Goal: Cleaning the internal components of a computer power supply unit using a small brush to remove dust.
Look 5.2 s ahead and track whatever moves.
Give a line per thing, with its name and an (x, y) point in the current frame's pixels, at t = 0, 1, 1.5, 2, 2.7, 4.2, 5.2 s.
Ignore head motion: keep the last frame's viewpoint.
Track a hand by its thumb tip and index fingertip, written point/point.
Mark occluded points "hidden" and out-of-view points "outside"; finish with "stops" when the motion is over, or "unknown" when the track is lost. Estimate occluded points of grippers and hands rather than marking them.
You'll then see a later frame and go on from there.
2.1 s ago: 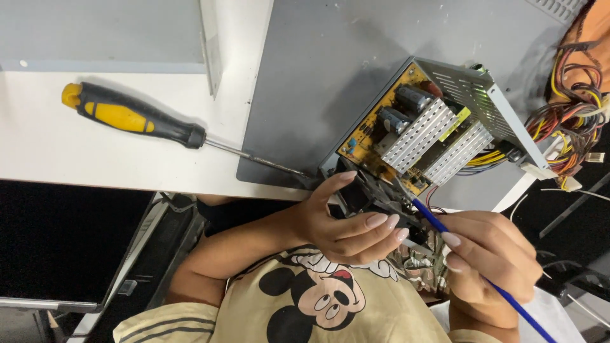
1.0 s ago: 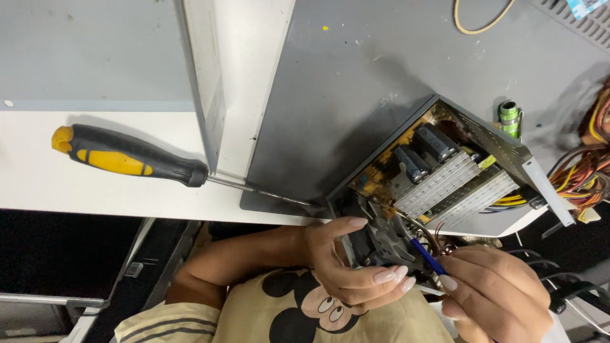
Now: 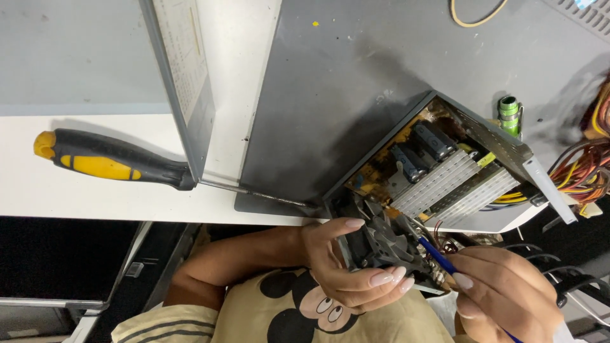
blue-handled small brush: (467, 291) (468, 286) (449, 290) (454, 286) (456, 290) (461, 340) (459, 335)
open computer power supply unit with cables: (438, 184) (437, 184) (437, 185) (437, 188) (438, 186) (441, 208) (442, 203)
left hand: (394, 285)/(411, 276) (390, 278)/(410, 281) (389, 281)/(406, 281) (378, 282)/(405, 283) (393, 277)/(408, 279) (394, 303)/(401, 297) (391, 300)/(402, 300)
right hand: (466, 308)/(451, 283) (459, 295)/(464, 276) (445, 311)/(445, 286) (448, 278)/(448, 288) (460, 320)/(449, 284) (434, 302)/(430, 286) (426, 304)/(419, 283)

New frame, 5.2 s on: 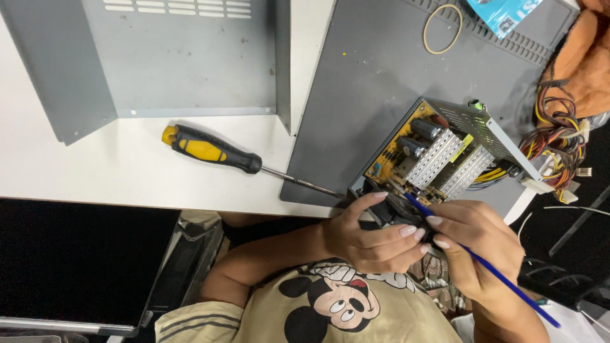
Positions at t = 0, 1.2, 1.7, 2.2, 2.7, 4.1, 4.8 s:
blue-handled small brush: (472, 254) (479, 245) (471, 245) (457, 238) (444, 231) (435, 227) (432, 225)
right hand: (443, 236)/(434, 225) (445, 222)/(433, 208) (437, 219)/(428, 211) (436, 236)/(431, 217) (432, 234)/(428, 218) (434, 235)/(422, 218) (423, 243)/(426, 226)

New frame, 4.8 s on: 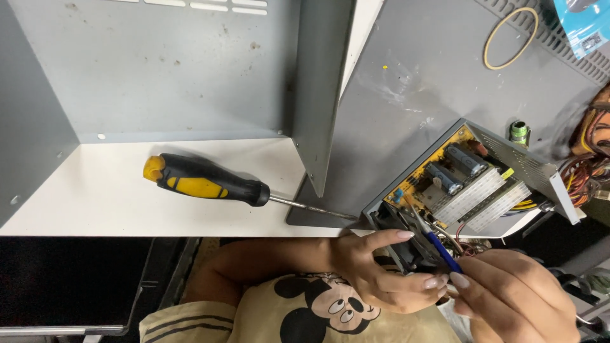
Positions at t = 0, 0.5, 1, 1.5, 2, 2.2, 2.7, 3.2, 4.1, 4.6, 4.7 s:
blue-handled small brush: (467, 284) (470, 276) (470, 282) (463, 281) (470, 279) (482, 285) (534, 335) (538, 306) (553, 326) (539, 296) (533, 293)
open computer power supply unit with cables: (467, 195) (468, 196) (467, 197) (468, 198) (470, 193) (470, 196) (482, 211) (490, 225) (496, 254) (488, 269) (492, 273)
left hand: (424, 288)/(443, 289) (423, 288)/(441, 285) (421, 289)/(441, 285) (425, 285)/(443, 286) (422, 284)/(442, 286) (420, 291)/(446, 286) (438, 295)/(447, 294) (434, 290)/(451, 291) (426, 283)/(417, 311) (439, 340)/(445, 328) (451, 322)/(445, 303)
right hand: (457, 305)/(458, 283) (462, 295)/(458, 269) (462, 299)/(463, 274) (459, 302)/(453, 269) (447, 282)/(440, 262) (484, 310)/(471, 282) (514, 302)/(501, 287) (516, 291)/(503, 285) (551, 337)/(549, 310) (556, 305)/(522, 280) (555, 301)/(517, 280)

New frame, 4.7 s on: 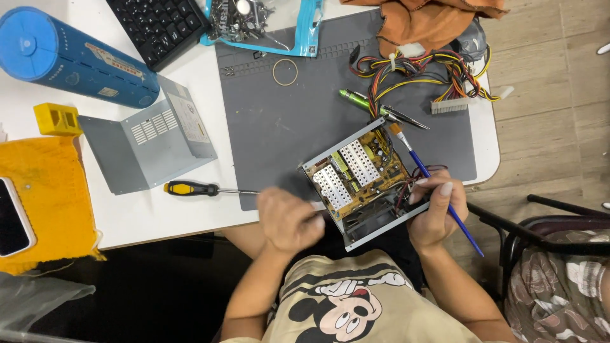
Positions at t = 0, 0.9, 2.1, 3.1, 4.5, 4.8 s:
blue-handled small brush: (437, 190) (455, 254) (402, 64) (378, 214) (351, 205) (352, 207)
open computer power supply unit with cables: (364, 183) (373, 215) (330, 156) (333, 152) (339, 161) (342, 160)
left hand: (325, 220)/(316, 208) (416, 96)/(413, 38) (258, 105)/(212, 86) (326, 222)/(299, 164) (334, 223)/(317, 174) (340, 236)/(319, 164)
right hand: (451, 184)/(421, 188) (469, 248)/(442, 246) (399, 52)/(393, 59) (360, 206)/(371, 200) (334, 196)/(342, 192) (335, 198)/(345, 194)

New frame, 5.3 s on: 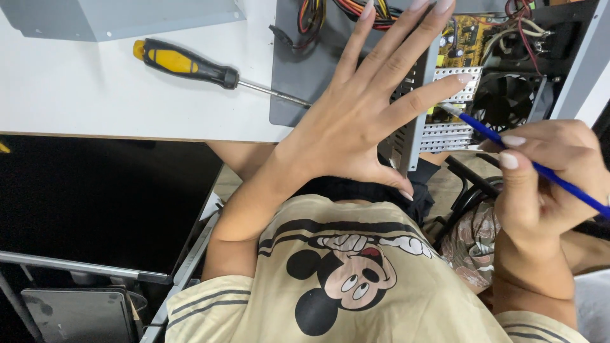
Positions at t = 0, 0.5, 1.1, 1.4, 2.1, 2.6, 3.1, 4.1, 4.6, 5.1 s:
blue-handled small brush: (529, 164) (532, 175) (549, 165) (553, 158) (533, 136) (519, 128) (535, 145) (600, 186) (576, 176) (550, 193)
open computer power supply unit with cables: (484, 88) (487, 81) (492, 73) (492, 68) (483, 57) (476, 68) (478, 65) (506, 80) (500, 87) (501, 87)
left hand: (418, 213)/(465, 78) (426, 188)/(450, 93) (435, 183)/(448, 90) (429, 180)/(451, 86) (423, 168)/(450, 80) (432, 167)/(445, 87) (434, 160)/(444, 81) (426, 181)/(451, 96) (434, 183)/(453, 96) (434, 185)/(451, 97)
right hand: (514, 144)/(518, 150) (505, 148)/(515, 158) (515, 140)/(527, 149) (524, 141)/(527, 145) (503, 131)/(510, 123) (485, 129)/(479, 120) (513, 148)/(520, 139) (540, 149)/(543, 159) (534, 147)/(538, 156) (508, 171)/(517, 162)

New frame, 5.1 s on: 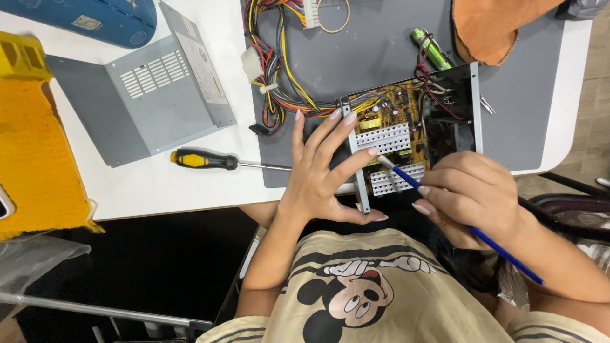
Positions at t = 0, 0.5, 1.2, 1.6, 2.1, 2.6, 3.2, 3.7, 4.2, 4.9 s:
blue-handled small brush: (454, 215) (490, 239) (478, 187) (467, 177) (436, 172) (423, 168) (430, 182) (428, 179) (442, 178) (467, 183)
open computer power supply unit with cables: (413, 135) (412, 135) (406, 134) (400, 125) (393, 116) (387, 119) (379, 121) (406, 129) (399, 127) (395, 125)
left hand: (384, 218)/(373, 151) (384, 218)/(372, 151) (367, 220)/(372, 150) (361, 212)/(370, 150) (356, 202)/(368, 147) (352, 210)/(365, 147) (354, 211)/(358, 146) (390, 231)/(363, 149) (391, 229)/(363, 148) (363, 213)/(370, 149)
right hand: (417, 201)/(425, 193) (459, 215)/(465, 213) (435, 180)/(437, 177) (435, 169)/(439, 167) (417, 170)/(415, 162) (404, 173)/(408, 162) (409, 175)/(420, 174) (410, 180)/(416, 178) (424, 181)/(428, 178) (438, 172)/(454, 178)

